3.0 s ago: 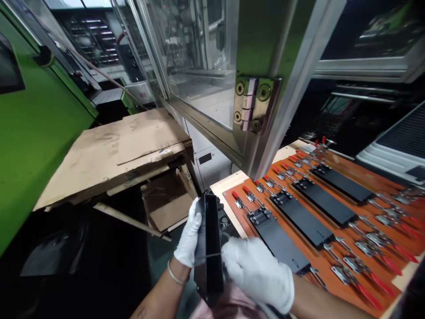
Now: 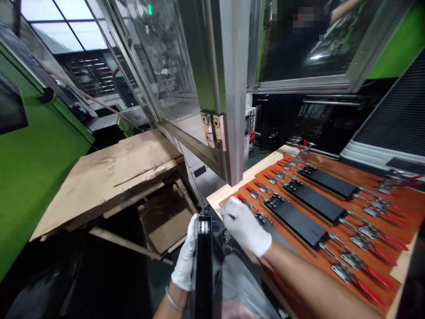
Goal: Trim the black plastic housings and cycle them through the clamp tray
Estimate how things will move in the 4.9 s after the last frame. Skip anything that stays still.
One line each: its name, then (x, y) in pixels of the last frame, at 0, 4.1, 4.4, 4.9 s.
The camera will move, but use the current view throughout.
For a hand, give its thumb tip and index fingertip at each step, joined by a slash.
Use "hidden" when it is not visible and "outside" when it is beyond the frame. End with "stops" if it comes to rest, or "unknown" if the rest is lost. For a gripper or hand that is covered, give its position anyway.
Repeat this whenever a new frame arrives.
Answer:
thin metal trimming tool: (222, 208) (206, 244) (207, 261) (209, 250)
right hand: (223, 219)/(226, 228) (218, 249)/(218, 259) (219, 261)/(219, 269) (218, 257)/(212, 265)

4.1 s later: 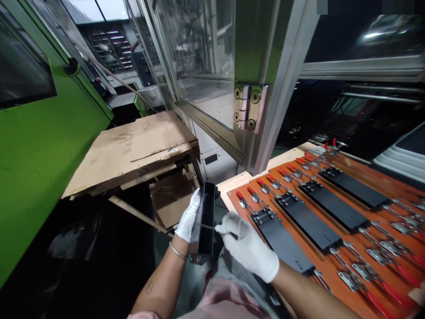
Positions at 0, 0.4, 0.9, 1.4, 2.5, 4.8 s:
black plastic housing: hidden hidden (198, 210) (201, 216) (203, 236) (211, 232)
thin metal trimming tool: (214, 228) (214, 243) (216, 233) (219, 235) (230, 196) (213, 202)
right hand: (225, 234)/(225, 243) (225, 245)/(225, 252) (224, 242)/(218, 247) (229, 244)/(223, 251) (224, 201)/(224, 200) (215, 214)/(213, 220)

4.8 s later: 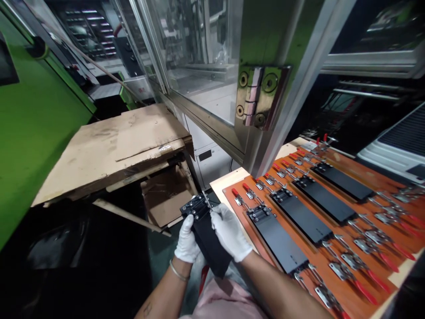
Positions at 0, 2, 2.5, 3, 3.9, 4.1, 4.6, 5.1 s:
black plastic housing: (207, 236) (202, 218) (205, 220) (207, 228) (208, 228) (205, 226) (205, 230) (207, 230)
thin metal trimming tool: (209, 204) (205, 212) (205, 213) (216, 207) (220, 206) (214, 211) (215, 214) (219, 208)
left hand: (194, 215)/(201, 210) (199, 208)/(198, 199) (194, 208)/(198, 202) (189, 209)/(199, 202) (188, 209)/(197, 203) (188, 210)/(198, 204) (187, 214)/(196, 208) (189, 215)/(198, 207)
right hand: (211, 216)/(209, 223) (207, 221)/(207, 224) (213, 215)/(208, 218) (219, 213)/(214, 216) (224, 216)/(218, 221) (219, 221)/(215, 226) (222, 218)/(214, 222) (226, 217)/(219, 221)

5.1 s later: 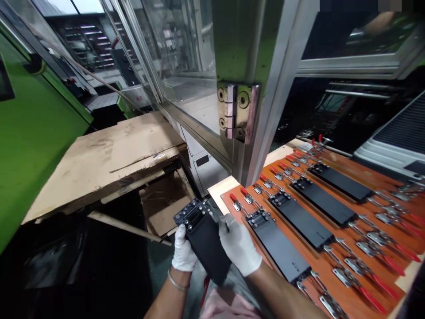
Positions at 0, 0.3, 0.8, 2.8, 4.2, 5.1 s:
black plastic housing: (204, 240) (206, 239) (205, 234) hidden (198, 235) (187, 236)
thin metal trimming tool: (216, 216) (219, 210) (202, 221) (199, 238) (214, 250) (227, 245)
right hand: (222, 225)/(216, 230) (222, 220)/(217, 226) (212, 223)/(208, 229) (204, 241)/(197, 245) (223, 248)/(214, 244) (236, 249)/(230, 262)

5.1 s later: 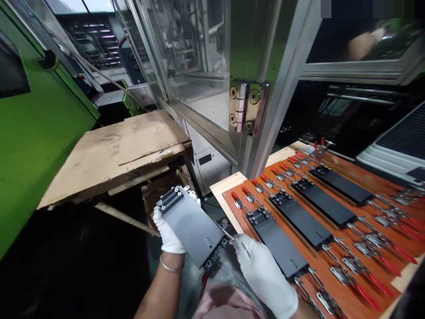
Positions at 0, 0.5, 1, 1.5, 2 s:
thin metal trimming tool: (229, 237) (226, 239) (228, 242) (227, 243) (221, 254)
left hand: (156, 207)/(177, 189) (146, 212)/(169, 190) (146, 211)/(168, 189) (149, 208)/(172, 189) (154, 206)/(177, 187)
right hand: (238, 240)/(231, 253) (231, 247)/(224, 250) (234, 245)/(225, 246) (235, 251)/(225, 246) (232, 266)/(225, 255)

